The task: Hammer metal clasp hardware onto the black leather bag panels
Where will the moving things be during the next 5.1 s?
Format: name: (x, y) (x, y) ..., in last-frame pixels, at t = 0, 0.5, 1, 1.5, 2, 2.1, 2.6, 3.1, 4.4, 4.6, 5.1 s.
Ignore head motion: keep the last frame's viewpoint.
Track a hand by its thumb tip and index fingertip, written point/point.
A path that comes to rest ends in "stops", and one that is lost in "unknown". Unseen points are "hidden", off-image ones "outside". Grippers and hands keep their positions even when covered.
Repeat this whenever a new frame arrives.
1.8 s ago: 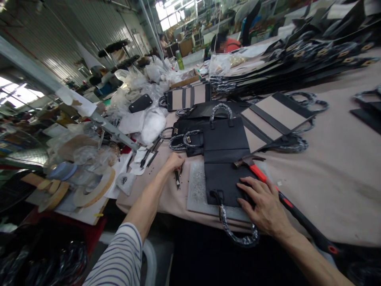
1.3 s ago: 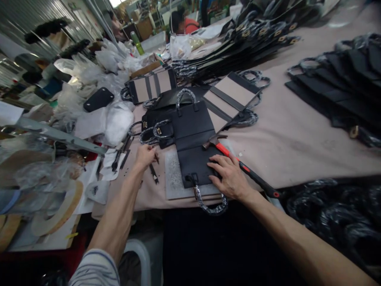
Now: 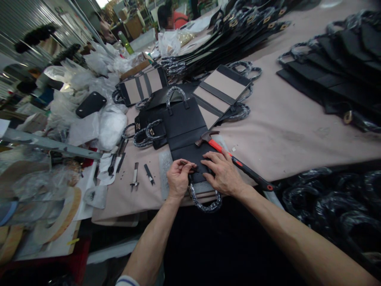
red and black claw hammer: (233, 160) (233, 160) (232, 159) (235, 166) (241, 175) (238, 182) (253, 179) (238, 178) (276, 169) (280, 182) (280, 182)
thin metal hole punch: (185, 165) (190, 168) (193, 167) (193, 168) (194, 169) (196, 171) (196, 169) (195, 169) (196, 169) (195, 169) (190, 169)
left hand: (191, 162)/(188, 163) (193, 168)/(196, 168) (195, 168)/(199, 169) (196, 169)/(200, 171) (198, 171)/(201, 172) (198, 172)/(202, 173) (197, 172)/(202, 172) (197, 171)/(201, 172) (199, 172)/(202, 167) (198, 170)/(202, 169) (188, 166)/(191, 164)
right hand: (204, 173)/(200, 163) (204, 173)/(200, 163) (226, 163)/(227, 157) (232, 174)/(235, 175) (242, 185)/(255, 189) (243, 189)/(258, 195) (245, 193)/(252, 197) (237, 184)/(246, 191) (268, 165)/(271, 169) (229, 170)/(227, 155) (207, 178)/(203, 164)

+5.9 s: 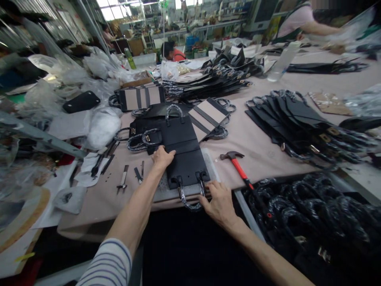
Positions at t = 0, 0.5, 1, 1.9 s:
black bag panel with handles and striped lining: (183, 149) (189, 152) (212, 158) (212, 157)
left hand: (173, 152)/(165, 148) (180, 146)/(178, 143) (194, 170)/(197, 166) (193, 176)/(192, 171)
right hand: (203, 194)/(204, 191) (207, 200)/(207, 188) (216, 209)/(212, 204) (214, 208)/(208, 199)

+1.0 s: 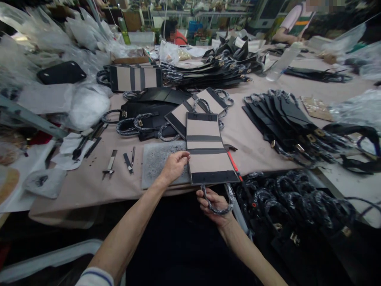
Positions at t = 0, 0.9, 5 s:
black bag panel with handles and striped lining: (207, 148) (208, 147) (290, 105)
right hand: (207, 198)/(204, 193) (205, 196)/(199, 188) (191, 160)/(189, 157)

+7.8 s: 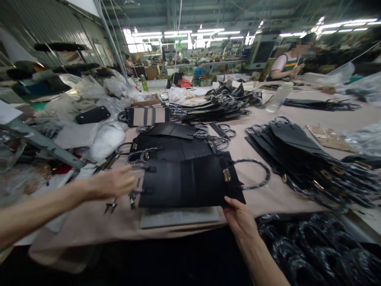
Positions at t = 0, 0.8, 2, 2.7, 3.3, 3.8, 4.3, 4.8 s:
black bag panel with clasp and striped lining: (189, 182) (188, 168) (179, 167) stops
flat metal two-prong punch: (113, 203) (113, 203) (118, 191) (117, 194) (146, 190) (150, 194) (152, 195) (151, 198)
right hand: (222, 195)/(225, 184) (192, 234)/(190, 219) (192, 234)/(190, 226) (195, 195)/(194, 185) (187, 200)/(185, 191) stops

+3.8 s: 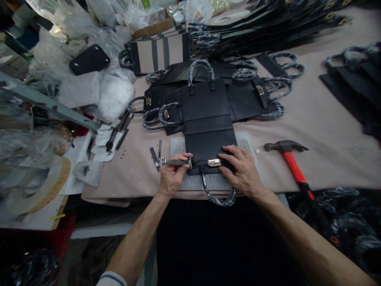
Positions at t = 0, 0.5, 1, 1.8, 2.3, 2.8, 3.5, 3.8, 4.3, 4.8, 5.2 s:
red and black claw hammer: (303, 184) (303, 184) (303, 184) (303, 184) (300, 178) (304, 189) (250, 164) (294, 160) (300, 179) stops
flat metal two-prong punch: (177, 162) (181, 163) (181, 164) (198, 156) (197, 163) (184, 172) (188, 171) (186, 175) (207, 172) (209, 162) (194, 152)
left hand: (189, 165)/(187, 162) (192, 165)/(190, 162) (190, 166)/(189, 164) (195, 162)/(198, 160) (195, 164)/(199, 161) (196, 164)/(199, 160) (196, 164)/(200, 162) (196, 164)/(200, 162) (198, 163)/(200, 159) (195, 164)/(196, 161) (187, 156)/(184, 154)
right hand: (221, 166)/(217, 155) (221, 166)/(218, 156) (221, 166)/(218, 156) (221, 166)/(218, 156) (285, 167)/(293, 160) (292, 177)/(294, 183) (243, 168)/(255, 175) (282, 159)/(290, 170) (244, 165)/(245, 150) (234, 165)/(229, 154) (234, 165)/(229, 154)

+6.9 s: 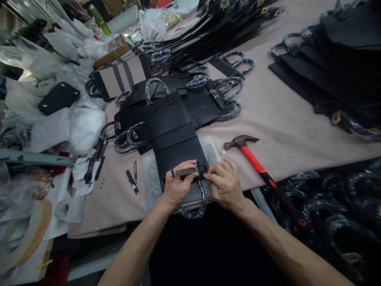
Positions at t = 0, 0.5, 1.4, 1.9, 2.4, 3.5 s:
red and black claw hammer: (264, 174) (264, 174) (264, 174) (260, 178) (256, 191) (274, 218)
flat metal two-prong punch: (185, 171) (185, 175) (189, 165) (193, 160) (187, 163) (199, 161)
right hand: (213, 177)/(204, 177) (212, 176)/(204, 177) (222, 174)/(211, 170) (256, 176)/(260, 176) (245, 187)/(251, 188) (295, 212)/(307, 223)

